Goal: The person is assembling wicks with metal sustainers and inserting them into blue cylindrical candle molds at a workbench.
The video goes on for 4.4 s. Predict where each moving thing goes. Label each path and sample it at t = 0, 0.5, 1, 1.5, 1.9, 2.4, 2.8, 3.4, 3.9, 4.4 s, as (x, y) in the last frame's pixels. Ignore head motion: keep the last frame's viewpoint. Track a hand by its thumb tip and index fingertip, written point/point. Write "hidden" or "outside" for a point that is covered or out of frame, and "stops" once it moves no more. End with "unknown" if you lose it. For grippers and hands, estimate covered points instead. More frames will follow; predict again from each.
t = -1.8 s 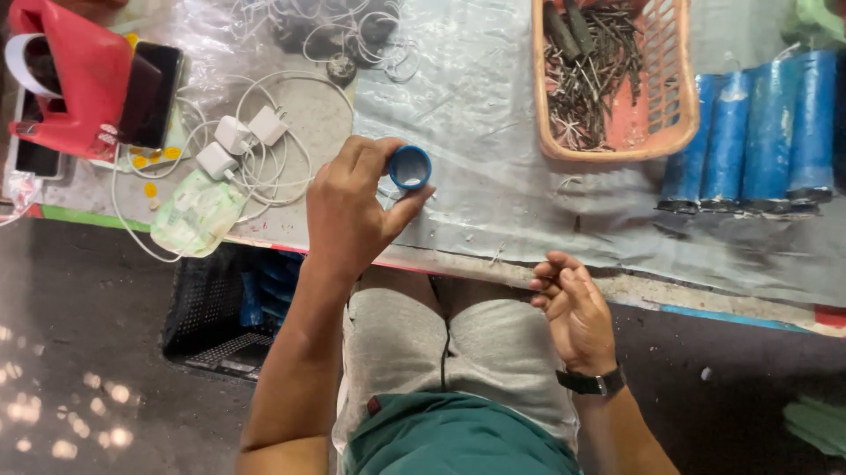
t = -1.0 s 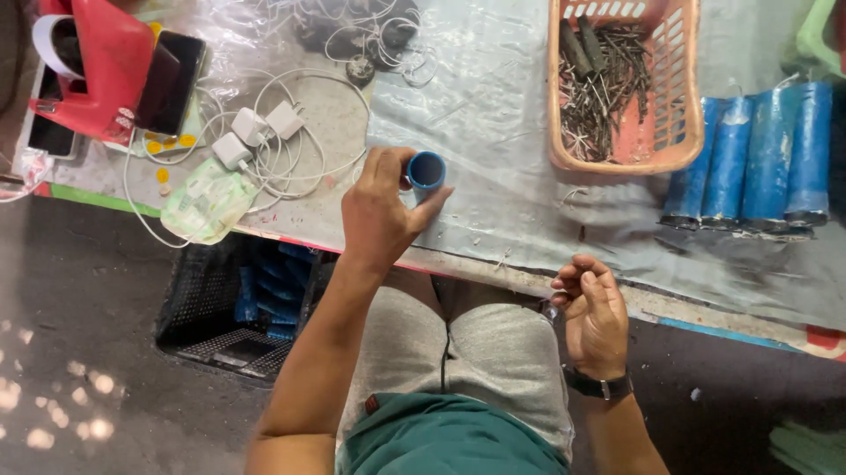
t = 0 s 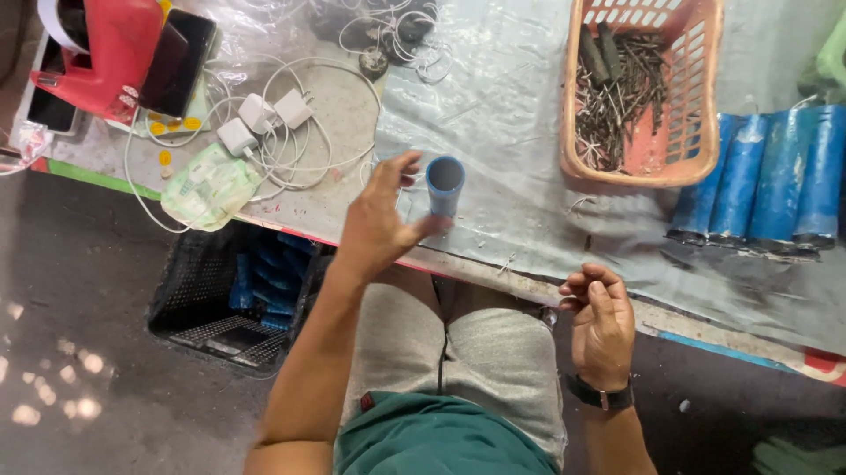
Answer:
dark round sustainer with white wick: (372, 201) (372, 201) (361, 204) (334, 294) (348, 335) (421, 321) (422, 316) (234, 426) (152, 314) (260, 301)
left hand: (448, 220)/(419, 159) (360, 206)/(357, 184) (386, 215)/(360, 183) (357, 291)/(350, 256) (388, 341)/(389, 296) (443, 331)/(438, 282) (429, 333)/(465, 301) (341, 361)/(334, 327) (200, 351)/(148, 259) (293, 323)/(272, 257)
right hand: (596, 286)/(588, 270) (533, 291)/(528, 274) (489, 313)/(480, 297) (405, 316)/(393, 309) (383, 332)/(382, 323) (458, 302)/(451, 269) (465, 315)/(463, 306) (491, 321)/(478, 314) (466, 145)/(468, 145) (453, 160)/(448, 158)

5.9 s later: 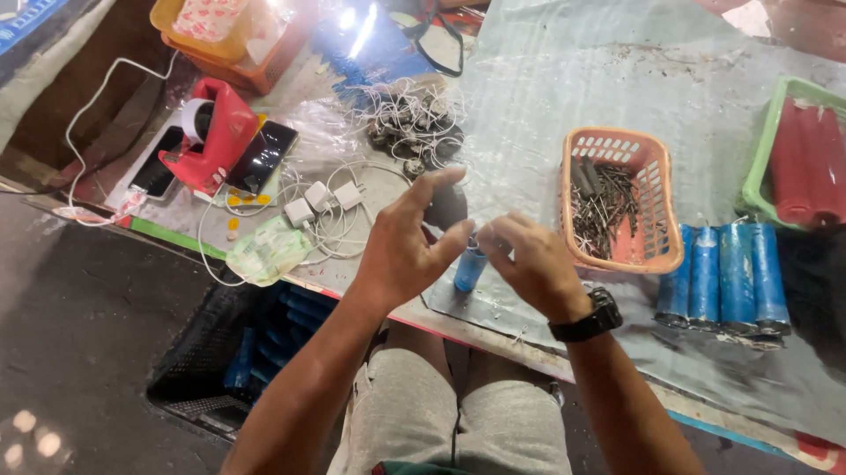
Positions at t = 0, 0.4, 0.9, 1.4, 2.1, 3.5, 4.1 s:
dark round sustainer with white wick: (446, 207) (453, 208) (443, 225) (463, 220) (444, 243) (470, 236) (483, 235)
left hand: (467, 226)/(458, 173) (475, 219)/(476, 176) (453, 241)/(469, 205) (479, 243)/(490, 188) (457, 261)/(468, 221) (475, 253)/(476, 220) (486, 258)/(484, 211)
right hand: (480, 245)/(482, 237) (469, 253)/(482, 241) (527, 247)/(516, 205) (487, 234)/(483, 225) (479, 248)/(484, 250) (483, 248)/(482, 242) (480, 258)/(505, 213)

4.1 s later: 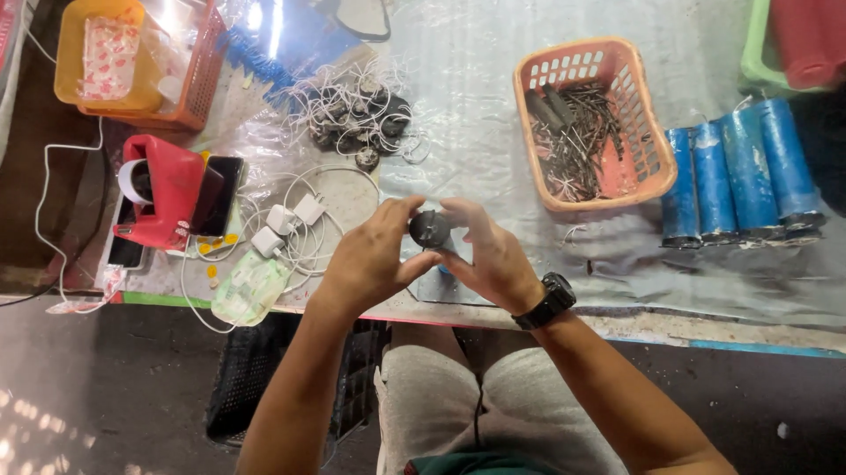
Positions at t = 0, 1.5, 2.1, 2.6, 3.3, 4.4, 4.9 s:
blue cylindrical candle mold: (439, 247) (563, 214) (546, 242) (470, 264) (470, 264) (456, 220) (373, 180)
dark round sustainer with white wick: (428, 228) (513, 264) (535, 256) hidden hidden (453, 263) (453, 263)
left hand: (436, 254)/(422, 203) (506, 324)/(487, 274) (508, 237)/(501, 249) (479, 234)/(468, 245) (472, 206)/(464, 214) (481, 235)/(465, 198) (416, 195)/(378, 167)
right hand: (436, 252)/(445, 198) (608, 183)/(584, 163) (577, 222)/(559, 217) (547, 260)/(536, 249) (471, 236)/(477, 190) (490, 231)/(482, 202) (470, 233)/(461, 234)

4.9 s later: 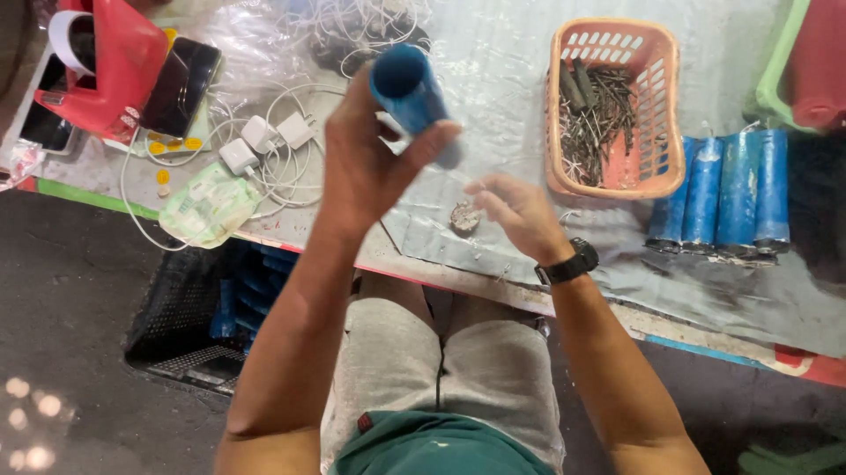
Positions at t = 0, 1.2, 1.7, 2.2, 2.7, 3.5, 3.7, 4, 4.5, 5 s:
blue cylindrical candle mold: (414, 103) (423, 186) stops
dark round sustainer with white wick: (464, 218) (490, 228) (493, 232) (513, 218) (512, 209) (500, 208) (500, 211) stops
left hand: (459, 133)/(421, 89) (502, 226)/(512, 214) (511, 227)/(524, 213) (521, 207)/(515, 203) (516, 206)/(516, 203) (511, 212)/(517, 204) (508, 213)/(515, 206) (512, 215)/(514, 209) stops
right hand: (478, 193)/(466, 193) (512, 215)/(487, 222) (507, 238)/(513, 242) (521, 224)/(517, 217) (524, 206)/(524, 201) (525, 208)/(526, 209) (526, 214)/(530, 212) (532, 215)/(534, 213) (529, 219)/(534, 221) (537, 222)/(535, 228)

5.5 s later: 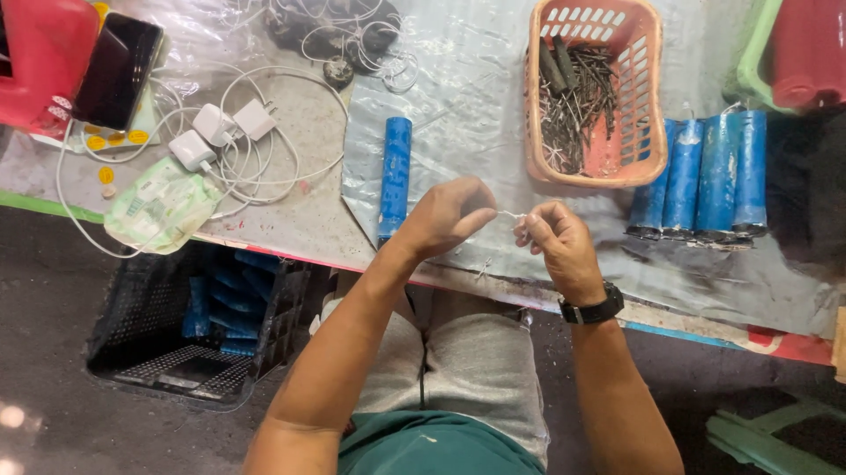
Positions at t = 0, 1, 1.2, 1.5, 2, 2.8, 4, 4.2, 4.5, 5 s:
dark round sustainer with white wick: (484, 208) (481, 215) (480, 214) (477, 212) (475, 212) (481, 213) (423, 279) (392, 261) (313, 249) (210, 265)
left hand: (494, 212)/(494, 205) (491, 219)/(491, 214) (490, 218)/(488, 212) (490, 217)/(488, 212) (485, 217)/(483, 213) (487, 218)/(493, 195) (451, 286)/(456, 262) (416, 266)/(412, 249) (320, 261)/(318, 224) (259, 265)/(239, 232)
right hand: (529, 214)/(527, 223) (499, 220)/(498, 213) (507, 221)/(508, 214) (523, 219)/(519, 213) (529, 222)/(524, 215) (488, 205)/(491, 202) (495, 189)/(463, 197) (536, 183)/(510, 185) (472, 170)/(460, 174) (401, 221)/(374, 206)

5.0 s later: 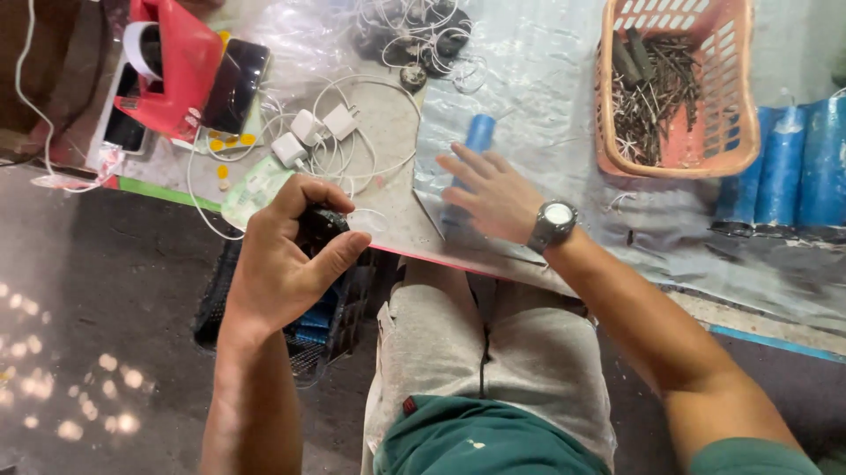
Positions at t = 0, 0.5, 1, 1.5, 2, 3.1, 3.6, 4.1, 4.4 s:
blue cylindrical candle mold: (469, 169) (511, 178) (521, 190) (518, 201) (526, 203) (517, 210) stops
dark round sustainer with white wick: (321, 227) (469, 151) (451, 158) (503, 179) (496, 175) (498, 171) (475, 179) (476, 192) (488, 199)
left hand: (360, 228)/(342, 202) (506, 186)/(485, 149) (488, 172)/(474, 155) (542, 201)/(541, 177) (531, 186)/(540, 167) (537, 182)/(537, 167) (513, 188)/(515, 172) (510, 200)/(510, 181) (505, 210)/(505, 193)
right hand: (469, 209)/(445, 194) (511, 187)/(519, 154) (519, 198)/(528, 167) (518, 213)/(528, 177) (528, 222)/(536, 162) (537, 196)/(528, 176) (539, 195)/(533, 190) (534, 196)/(539, 196) (527, 198)/(531, 196)

